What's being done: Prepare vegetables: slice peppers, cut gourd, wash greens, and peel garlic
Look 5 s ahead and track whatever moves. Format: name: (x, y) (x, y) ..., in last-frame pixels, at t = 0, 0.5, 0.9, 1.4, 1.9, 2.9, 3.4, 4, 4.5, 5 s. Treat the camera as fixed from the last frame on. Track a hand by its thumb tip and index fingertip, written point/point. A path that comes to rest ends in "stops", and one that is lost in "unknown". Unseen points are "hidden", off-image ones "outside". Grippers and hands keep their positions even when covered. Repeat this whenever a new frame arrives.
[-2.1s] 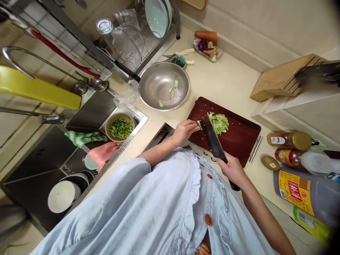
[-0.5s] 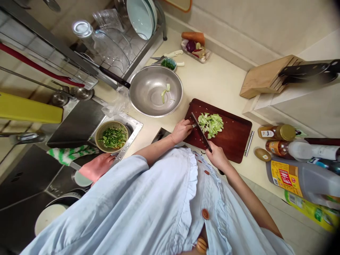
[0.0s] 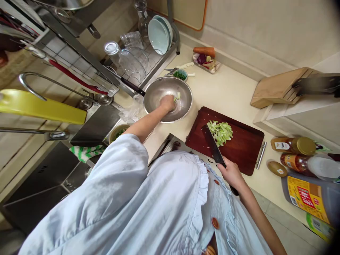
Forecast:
cleaver with black handle: (216, 150) (215, 149) (216, 149) (219, 149) (214, 149) (215, 150) (222, 150) (215, 149) (240, 160) (226, 159)
pile of sliced gourd: (221, 132) (221, 132) (221, 132) (221, 132) (221, 132) (221, 132) (221, 132) (221, 132) (227, 135) (230, 133)
pale green gourd pieces: (176, 97) (179, 95) (180, 89) (202, 135) (201, 134) hidden hidden hidden hidden hidden
small gourd sliver: hidden hidden hidden (170, 105) (170, 105) (168, 108) (205, 135) (202, 135) hidden hidden
left hand: (171, 106)/(172, 102) (179, 102)/(183, 99) (182, 97)/(186, 96) (199, 137)/(201, 133) (198, 136)/(200, 137) (168, 107)/(169, 104) (200, 131)/(202, 133) (201, 134)/(202, 136) (227, 152)/(230, 128) (234, 139)/(232, 133)
right hand: (219, 164)/(214, 159) (218, 165)/(214, 161) (218, 166)/(215, 163) (221, 165)/(218, 161) (222, 167)/(217, 158) (219, 165)/(214, 162) (223, 167)/(219, 162) (217, 165)/(217, 164) (234, 170)/(238, 174) (223, 165)/(227, 168)

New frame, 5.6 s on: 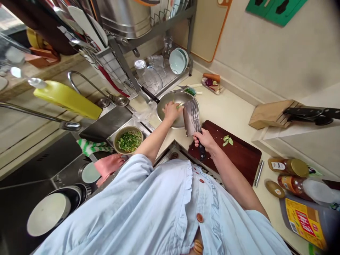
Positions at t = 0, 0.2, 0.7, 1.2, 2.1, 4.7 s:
cleaver with black handle: (193, 122) (203, 124) (244, 164) (224, 140) (245, 170) hidden
left hand: (182, 106)/(180, 105) (182, 101)/(183, 104) (230, 141)/(231, 133) (225, 124)/(228, 121) (209, 159)/(215, 151) (35, 220)/(54, 213)
right hand: (191, 134)/(196, 133) (201, 137)/(205, 138) (237, 173)/(241, 176) (217, 151)/(223, 153) (239, 184)/(244, 189) (134, 141)/(134, 139)

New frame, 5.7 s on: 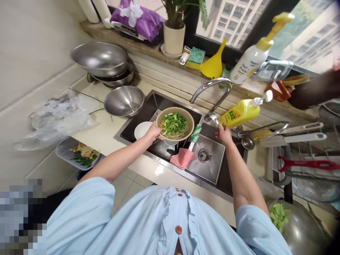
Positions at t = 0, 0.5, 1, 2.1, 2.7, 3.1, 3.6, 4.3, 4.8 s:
beige plastic colander: (190, 133) (178, 118) (175, 121) (178, 120) (176, 120) (178, 120) (175, 120) (174, 120) (176, 117)
grey-green plastic basin: (191, 143) (181, 131) (172, 139) (181, 133) (179, 134) (181, 134) (178, 133) (177, 133) (179, 131)
chopped greens and peppers: (187, 134) (176, 119) (174, 122) (174, 123) (173, 122) (174, 123) (171, 123) (168, 120) (175, 121)

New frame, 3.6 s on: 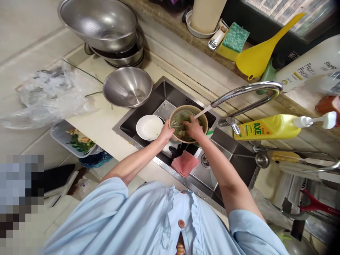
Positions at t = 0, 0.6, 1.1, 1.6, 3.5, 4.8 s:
beige plastic colander: (188, 124) (187, 124) (189, 120) (190, 124) (186, 132) (180, 129)
grey-green plastic basin: (187, 136) (186, 136) (188, 134) (189, 137) (185, 146) (173, 147)
chopped greens and peppers: (181, 125) (179, 122) (187, 124) (189, 126) (181, 130) (178, 134)
left hand: (175, 131)/(175, 119) (175, 131)/(173, 121) (179, 127)/(175, 119) (179, 131)/(176, 121) (172, 143)/(169, 126) (167, 141)/(166, 125)
right hand: (184, 131)/(182, 122) (179, 129)/(181, 120) (242, 126)/(246, 125) (227, 131)/(230, 122) (179, 139)/(180, 135) (186, 127)/(183, 120)

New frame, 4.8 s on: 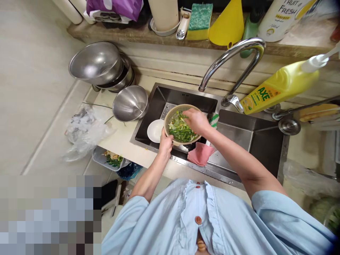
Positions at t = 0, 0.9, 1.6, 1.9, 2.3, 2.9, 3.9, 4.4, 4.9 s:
beige plastic colander: (183, 124) (178, 120) (175, 115) (175, 114) (175, 112) (175, 112) (178, 107) (179, 106) (183, 108)
grey-green plastic basin: (182, 142) (176, 139) (171, 131) (171, 130) (170, 128) (170, 127) (169, 120) (166, 102) (173, 100)
chopped greens and peppers: (181, 128) (179, 121) (174, 120) (174, 119) (173, 118) (172, 117) (172, 112) stops
left hand: (175, 138)/(169, 125) (169, 134)/(168, 125) (167, 126)/(166, 117) (166, 124)/(164, 116) (166, 122)/(165, 115) (165, 119)/(165, 112) (171, 110)/(167, 99) (174, 108)/(168, 94) unknown
right hand: (186, 120)/(182, 115) (196, 111)/(196, 101) (174, 114)/(173, 106) (173, 113)/(172, 105) (172, 113)/(170, 105) (171, 113)/(169, 105) (171, 111)/(170, 103) stops

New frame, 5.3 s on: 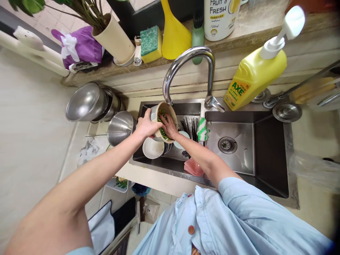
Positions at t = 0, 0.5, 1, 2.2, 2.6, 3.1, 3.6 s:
beige plastic colander: (166, 123) (168, 124) (169, 124) (171, 125) (165, 132) (178, 144) (187, 157)
grey-green plastic basin: (155, 116) (158, 118) (160, 118) (162, 120) (168, 148) (183, 160) (191, 174)
chopped greens and peppers: (163, 125) (166, 126) (166, 125) (170, 128) (170, 131) (181, 144) (190, 157)
left hand: (161, 126)/(151, 110) (164, 127)/(152, 110) (165, 128)/(153, 111) (167, 129)/(156, 113) (161, 150)/(159, 141) (173, 163)/(170, 149) (175, 179)/(169, 157)
right hand: (161, 124)/(161, 116) (163, 126)/(162, 119) (163, 127)/(163, 120) (167, 128)/(165, 121) (169, 126)/(165, 125) (170, 136)/(172, 133) (210, 150)/(215, 141)

